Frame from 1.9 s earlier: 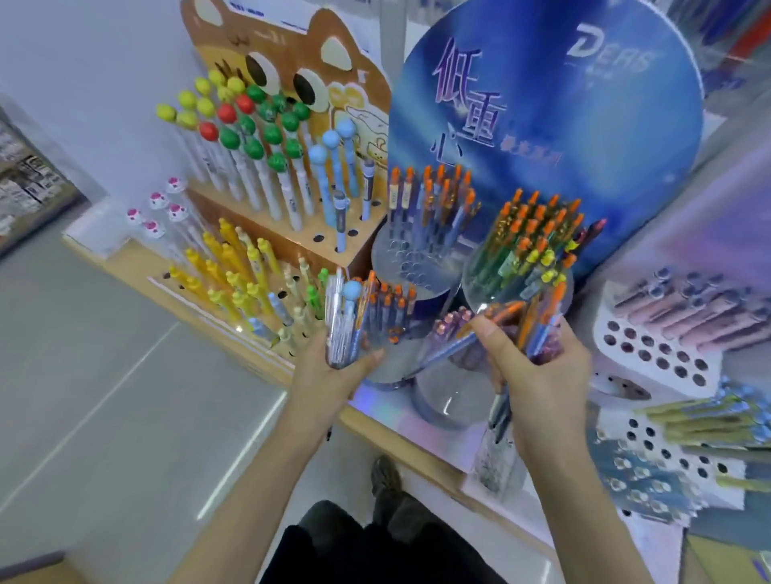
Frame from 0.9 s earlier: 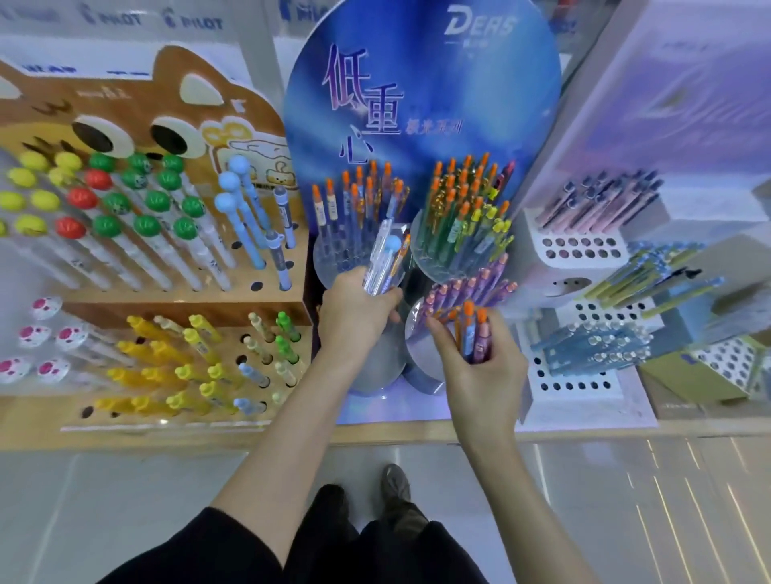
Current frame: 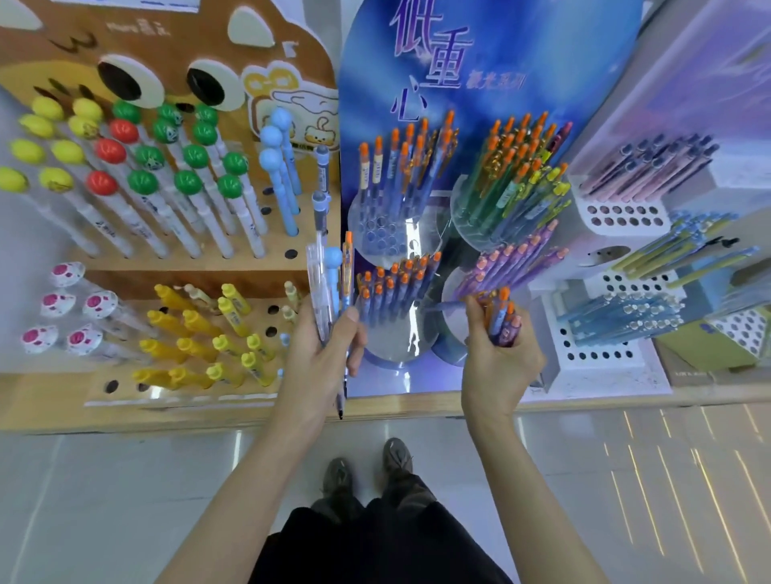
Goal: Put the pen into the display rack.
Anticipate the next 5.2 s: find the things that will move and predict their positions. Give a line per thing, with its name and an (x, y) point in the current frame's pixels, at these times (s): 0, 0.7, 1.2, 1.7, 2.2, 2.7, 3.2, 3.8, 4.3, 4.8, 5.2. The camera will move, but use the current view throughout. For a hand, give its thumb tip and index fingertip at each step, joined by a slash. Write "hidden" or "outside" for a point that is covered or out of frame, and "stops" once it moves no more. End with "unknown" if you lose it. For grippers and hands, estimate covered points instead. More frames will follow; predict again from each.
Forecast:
blue pen with orange top: (458, 305) (433, 299) (428, 287) (423, 288) hidden hidden hidden hidden hidden hidden hidden
blue pen with orange top: (498, 314) (465, 301) (459, 285) (445, 288) (442, 330) (426, 312) (411, 300) (430, 292) (431, 331) (396, 315) (406, 313)
blue pen with orange top: hidden hidden hidden hidden hidden (426, 342) (419, 334) (434, 328) (473, 349) (422, 312) (432, 312)
purple pen with pink top: (510, 329) (477, 315) (471, 298) (458, 302) (438, 363) (433, 356) (430, 349) (442, 337) (483, 361) (432, 322) (440, 319)
blue pen with orange top: (347, 275) (345, 282) (347, 277) (346, 271) (353, 276) (361, 283) (366, 262) (372, 281) (341, 305) (296, 314) (280, 316)
light blue ball-topped pen: (334, 285) (330, 292) (328, 287) (326, 280) (332, 284) (344, 290) (345, 270) (354, 297) (323, 323) (282, 325) (265, 330)
white gel pen: hidden hidden hidden hidden (434, 320) (402, 317) (370, 317) (363, 342) (333, 370) (296, 367) (280, 372)
clear gel pen: (319, 295) (312, 302) (309, 295) (307, 290) (313, 297) (329, 297) (330, 281) (341, 301) (312, 333) (276, 338) (259, 344)
left hand: (351, 307)/(355, 310) (346, 314)/(353, 309) (344, 306)/(351, 297) (344, 301)/(350, 287) (350, 306)/(357, 293) (390, 326)/(376, 304) (375, 297)/(376, 296) (398, 340)/(383, 331) (358, 350)/(366, 347) (317, 347)/(321, 342) (305, 350)/(306, 348)
right hand: (473, 297)/(479, 304) (444, 294)/(446, 309) (441, 280)/(443, 299) (424, 284)/(434, 313) (436, 299)/(425, 291) (409, 292)/(389, 289) (416, 273)/(393, 269) (441, 266)/(422, 260) (444, 313)/(454, 344) (399, 309)/(394, 327) (409, 306)/(400, 320)

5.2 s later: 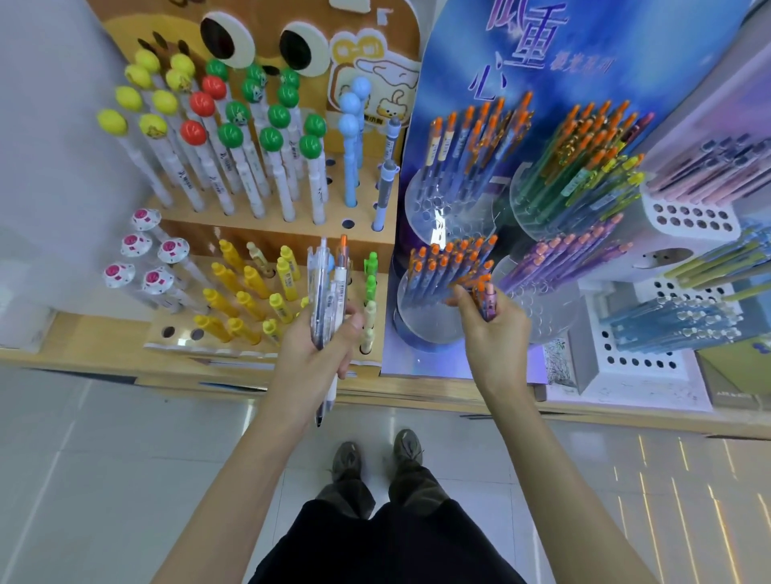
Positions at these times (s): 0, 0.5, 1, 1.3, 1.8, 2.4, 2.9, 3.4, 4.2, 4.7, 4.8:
blue pen with orange top: (455, 293) (436, 296) (428, 287) hidden hidden hidden hidden hidden hidden hidden hidden
blue pen with orange top: (482, 294) (455, 305) (446, 290) (470, 342) (506, 301) (497, 298) (467, 286) (456, 288) hidden hidden hidden
purple pen with pink top: (489, 302) (463, 315) (451, 297) (478, 346) (518, 333) (552, 300) (501, 301) (479, 300) (531, 298) (594, 290) (594, 285)
blue pen with orange top: (341, 277) (361, 269) (351, 260) (363, 257) (447, 279) (393, 269) (388, 261) (384, 262) (380, 268) (450, 251) (451, 250)
light blue ball-topped pen: (326, 289) hidden hidden hidden (432, 287) hidden hidden hidden hidden hidden hidden
white gel pen: (336, 331) (363, 319) (356, 312) (368, 303) (437, 326) (397, 303) (395, 292) (392, 296) (392, 320) (457, 304) (459, 303)
clear gel pen: (319, 301) (344, 295) (336, 289) (346, 285) (420, 297) (377, 289) (375, 281) (372, 284) (368, 289) (437, 275) (438, 271)
left hand: (361, 313)/(363, 311) (380, 306)/(379, 302) (376, 298)/(374, 292) (387, 297)/(385, 292) (474, 347)/(458, 326) (424, 310)/(420, 294) (407, 306)/(408, 276) (414, 303)/(405, 298) (413, 305)/(410, 303) (480, 295)/(475, 292) (479, 293)/(473, 288)
right hand: (459, 286)/(448, 299) (438, 301)/(437, 296) (427, 289)/(438, 307) (467, 291)/(467, 305) (533, 252)/(512, 255) (497, 286)/(507, 293) (466, 283)/(472, 282) (449, 284)/(459, 280) (518, 295)/(518, 303) (601, 276)/(617, 278) (595, 264)/(621, 275)

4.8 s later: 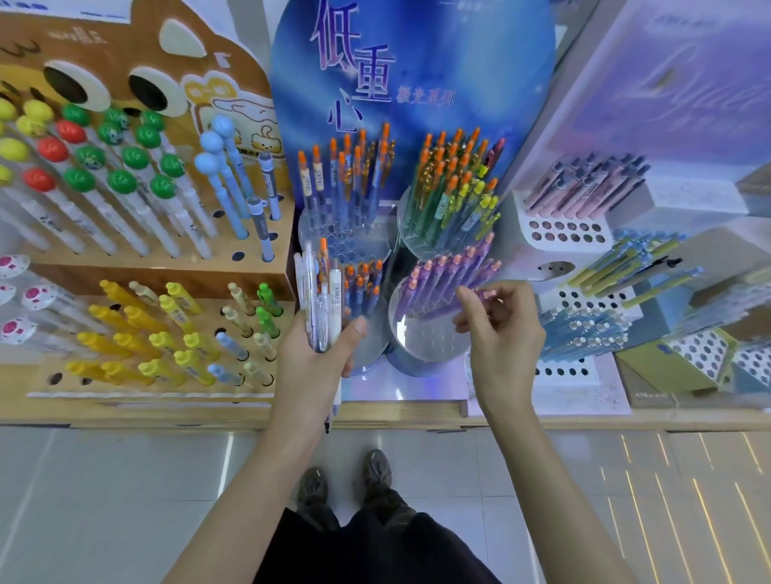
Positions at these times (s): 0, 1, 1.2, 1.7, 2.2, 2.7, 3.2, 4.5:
purple pen with pink top: (460, 306) (429, 294) (431, 298) (419, 297) hidden hidden hidden hidden
blue pen with orange top: (324, 279) (308, 273) (306, 269) (316, 277) (311, 278) (344, 268) (379, 315) (379, 328)
light blue ball-topped pen: hidden hidden hidden (302, 284) (285, 288) (291, 325) (234, 327) (259, 316)
white gel pen: (335, 331) (323, 324) (321, 323) (322, 343) (314, 357) (300, 392) (256, 367) (272, 361)
clear gel pen: (311, 301) (296, 293) (293, 291) (295, 303) (268, 296) (274, 326) (221, 334) (246, 328)
left hand: (357, 320)/(348, 315) (345, 309)/(338, 306) (347, 305)/(340, 303) (327, 306)/(333, 301) (324, 311)/(329, 311) (316, 353)/(321, 351) (268, 342)/(273, 334) (290, 334)/(288, 329)
right hand: (461, 285)/(481, 296) (429, 292)/(432, 281) (435, 298)/(431, 289) (422, 294)/(425, 287) (366, 281)/(360, 281) (345, 208)/(360, 222) (383, 304)/(383, 300) (375, 324)/(377, 315)

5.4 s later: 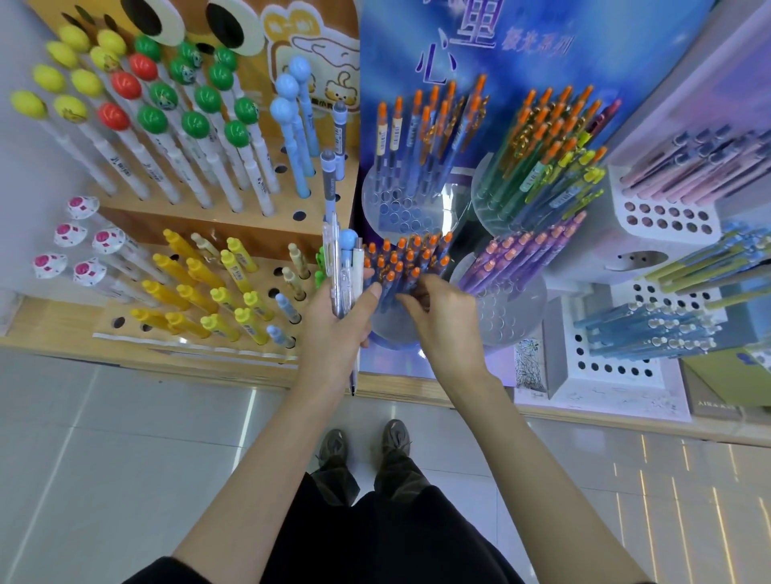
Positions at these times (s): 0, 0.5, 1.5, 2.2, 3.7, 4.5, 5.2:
light blue ball-topped pen: (347, 265) (365, 271) (264, 47) (266, 155) (244, 155) hidden hidden
white gel pen: (358, 295) (362, 333) (178, 204) (140, 201) (442, 312) outside outside
clear gel pen: (334, 277) (335, 301) (155, 182) (112, 189) (385, 242) outside outside
clear gel pen: hidden (337, 361) (138, 243) (102, 243) (356, 313) outside outside
left hand: (373, 282)/(369, 270) (369, 291)/(372, 288) (184, 177)/(207, 175) (134, 184)/(158, 179) (423, 251)/(439, 269) outside outside
right hand: (404, 291)/(415, 296) (382, 251)/(374, 247) outside (295, 133)/(288, 118) (489, 293)/(472, 306) outside outside

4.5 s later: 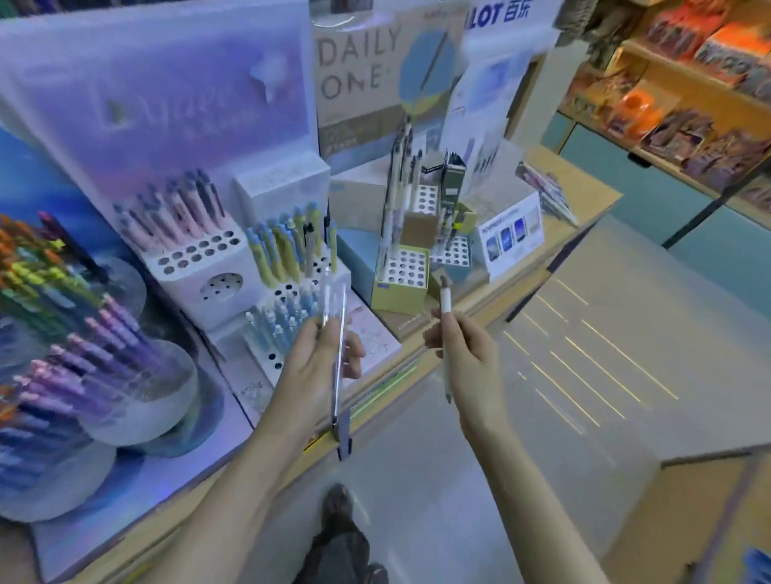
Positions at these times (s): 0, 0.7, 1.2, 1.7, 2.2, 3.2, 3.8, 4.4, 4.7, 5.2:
white gel pen: (447, 337) (463, 191) (433, 146) (418, 171) stops
clear gel pen: (325, 313) (378, 197) (378, 187) (382, 175) (401, 171) (379, 254) (392, 260) (391, 254) (387, 251) hidden
clear gel pen: (339, 359) (391, 210) (399, 202) (408, 194) (418, 185) (426, 215) (417, 229) (412, 230) (412, 229) (413, 220)
left hand: (334, 315)/(351, 328) (396, 210)/(397, 220) (387, 190)/(399, 187) (398, 175)/(397, 178) (414, 175)/(416, 179) (393, 254)/(390, 243) (402, 255)/(395, 259) (397, 249)/(389, 262) (392, 262)/(394, 267) (405, 232)/(391, 221)
right hand: (447, 316)/(427, 323) (469, 185)/(470, 190) (433, 142)/(436, 147) (415, 175)/(418, 175) (412, 178)/(407, 190) (424, 216)/(423, 217) (417, 235)/(414, 226) (413, 236)/(411, 224) (414, 235)/(415, 227) (414, 223)/(410, 212)

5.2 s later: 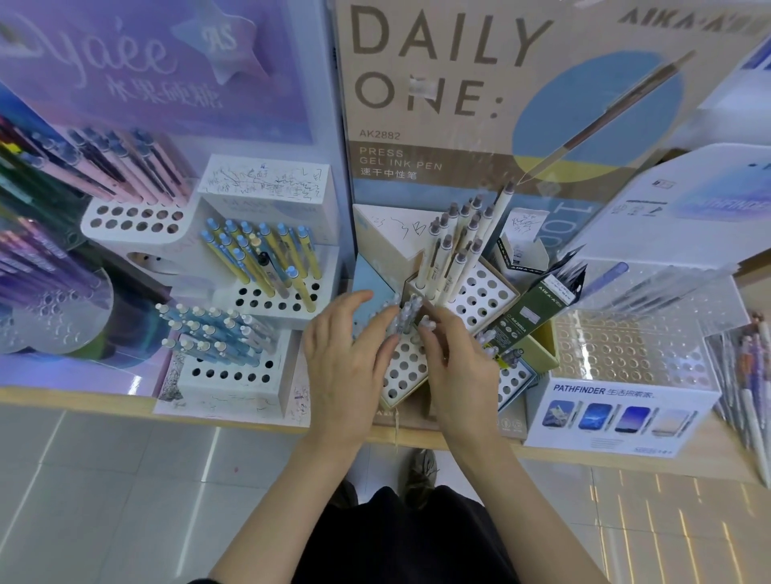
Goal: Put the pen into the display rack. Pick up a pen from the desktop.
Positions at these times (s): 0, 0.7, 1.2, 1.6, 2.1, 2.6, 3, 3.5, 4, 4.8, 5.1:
pair of white pens: hidden hidden (746, 430) (746, 430) (746, 430) outside (760, 368) (691, 355) (683, 364) (694, 366) (675, 344)
blue pen with orange top: hidden hidden hidden (770, 390) (770, 390) (770, 390) (770, 390) (767, 393) (768, 339) (749, 353) (750, 343)
blue pen with orange top: hidden hidden hidden hidden hidden hidden hidden (731, 344) (719, 348) (718, 346) (676, 329)
purple pen with pink top: hidden hidden hidden hidden (723, 368) (723, 368) (723, 368) (723, 368) (720, 362) outside outside
left hand: (392, 332)/(387, 307) (395, 327)/(395, 308) (519, 447)/(528, 439) (681, 484)/(695, 477) (745, 414)/(747, 394) (763, 393)/(748, 385) outside (709, 362)/(725, 370) (708, 362)/(705, 364) (717, 367)/(718, 377) (698, 345)/(677, 352)
right hand: (422, 327)/(430, 309) (425, 313)/(428, 307) (624, 468)/(618, 455) outside (737, 434)/outside outside outside outside (760, 366)/(765, 348) outside outside

